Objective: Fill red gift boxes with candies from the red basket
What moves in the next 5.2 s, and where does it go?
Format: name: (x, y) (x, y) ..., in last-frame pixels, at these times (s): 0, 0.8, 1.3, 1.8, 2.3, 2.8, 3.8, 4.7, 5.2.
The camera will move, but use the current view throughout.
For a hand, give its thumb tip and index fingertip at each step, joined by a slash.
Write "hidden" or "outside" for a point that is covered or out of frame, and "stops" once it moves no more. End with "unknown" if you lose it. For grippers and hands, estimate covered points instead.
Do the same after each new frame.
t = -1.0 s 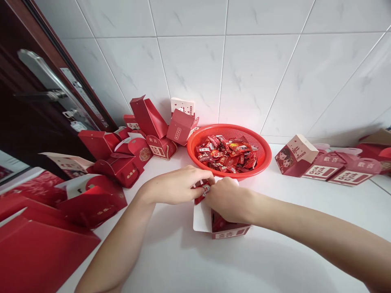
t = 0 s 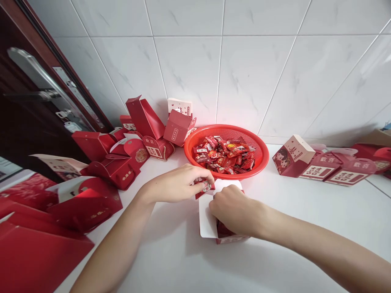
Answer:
red gift box with rope handles: (224, 221) (234, 217) (234, 217) (234, 217) (234, 217) (234, 217) (234, 217) (227, 219) (240, 231)
red snack packet with white dots: (224, 230) (244, 215) stops
red candy packet with gold print: hidden hidden hidden hidden hidden hidden (234, 149) (228, 224) (231, 220)
small bright red candy: hidden (263, 152) (271, 152) (275, 149) (269, 148) hidden hidden hidden hidden
red, white and gold candy packet: hidden hidden hidden (219, 146) (220, 147) (223, 157) hidden (218, 161) (218, 161)
left hand: (209, 184)/(211, 192) (208, 158)/(215, 160) (229, 165)/(230, 160) (216, 146)/(219, 142) (224, 143)/(221, 139) (224, 152)/(223, 149) (240, 163)/(247, 144) (201, 208)/(213, 206) (204, 219)/(218, 221)
right hand: (225, 213)/(227, 218) (261, 156)/(249, 152) (267, 155)/(255, 152) (269, 153)/(262, 156) (256, 150)/(254, 152) (243, 151)/(245, 157) (245, 144)/(254, 156) (242, 210)/(237, 220) (265, 206)/(269, 221)

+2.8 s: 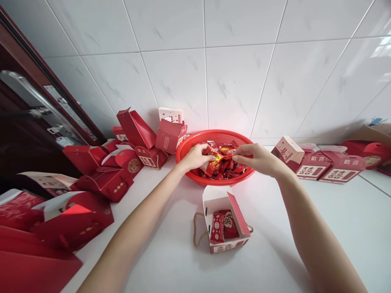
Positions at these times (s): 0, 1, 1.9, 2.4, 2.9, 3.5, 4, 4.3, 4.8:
red gift box with rope handles: (225, 225) (225, 225) (218, 228) (230, 239) (230, 231) (230, 222) stops
red candy packet with gold print: hidden (225, 155) (219, 232) (222, 230) stops
left hand: (215, 157)/(214, 155) (229, 169)/(236, 149) (189, 218)/(203, 214) (192, 229)/(207, 230) unknown
right hand: (231, 156)/(234, 162) (232, 149)/(243, 161) (231, 218)/(226, 228) (254, 212)/(258, 227) unknown

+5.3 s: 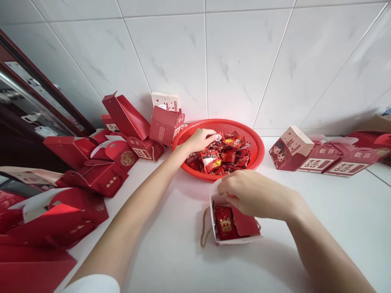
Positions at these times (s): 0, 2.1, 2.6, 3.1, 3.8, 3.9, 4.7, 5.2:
red gift box with rope handles: (235, 220) (234, 238) (237, 232) (236, 230) (234, 228) (231, 226) (217, 222) (217, 225)
small bright red candy: hidden (256, 207) (256, 207) (261, 195) hidden hidden hidden hidden
red candy packet with round emblem: (216, 138) (224, 224) (238, 226) (237, 224) (237, 224) (237, 224) hidden hidden
left hand: (221, 136)/(216, 143) (219, 219)/(237, 231) (224, 225)/(236, 228) unknown
right hand: (231, 194)/(236, 208) (260, 212)/(254, 227) (260, 207)/(267, 218) (253, 204)/(257, 210) (238, 165)/(232, 166) (240, 185)/(243, 190) (238, 252)/(229, 220) (225, 216)/(244, 213)

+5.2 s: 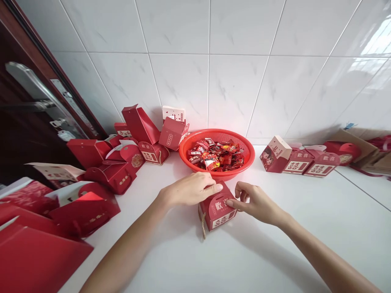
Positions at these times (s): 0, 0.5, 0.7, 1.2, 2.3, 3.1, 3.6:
red gift box with rope handles: (218, 208) (221, 207) (223, 208) (236, 210) (243, 211) (242, 203) (268, 194)
left hand: (223, 187)/(208, 199) (218, 203)/(215, 198) (223, 205)/(220, 199) (236, 205)/(229, 194) (232, 186)/(234, 177) (237, 194)/(240, 166) (244, 201)/(243, 173)
right hand: (225, 201)/(240, 201) (236, 188)/(234, 196) (236, 193)/(238, 200) (249, 190)/(245, 183) (256, 195)/(249, 184) (239, 177)/(240, 169) (283, 166)/(286, 162)

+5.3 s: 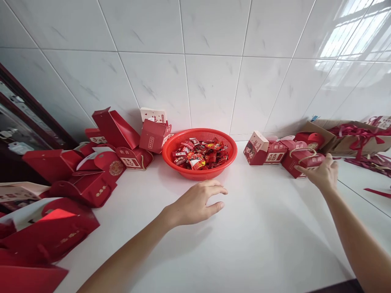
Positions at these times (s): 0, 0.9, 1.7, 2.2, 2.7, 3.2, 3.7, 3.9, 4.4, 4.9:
red tapered gift box with slot: (29, 278) (29, 278) (155, 224) (198, 205) (203, 201) (201, 214) (199, 200) (199, 202) stops
bunch of red and gold candy packets: hidden hidden hidden hidden hidden hidden hidden hidden (215, 152) (215, 141)
left hand: (223, 204)/(229, 196) (160, 162)/(163, 158) unknown

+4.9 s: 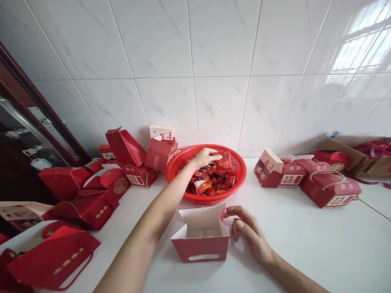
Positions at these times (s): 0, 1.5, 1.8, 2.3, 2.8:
bunch of red and gold candy packets: (222, 160) (233, 162) (245, 160) (240, 161) (241, 162)
left hand: (225, 157)/(219, 160) (229, 151)/(229, 159) (228, 179)/(223, 178) (225, 188)/(234, 175) (221, 169)/(226, 167)
right hand: (237, 219)/(227, 214) (234, 154)/(234, 157) (248, 152)/(248, 152) (240, 157)/(242, 156) (239, 158)/(242, 155)

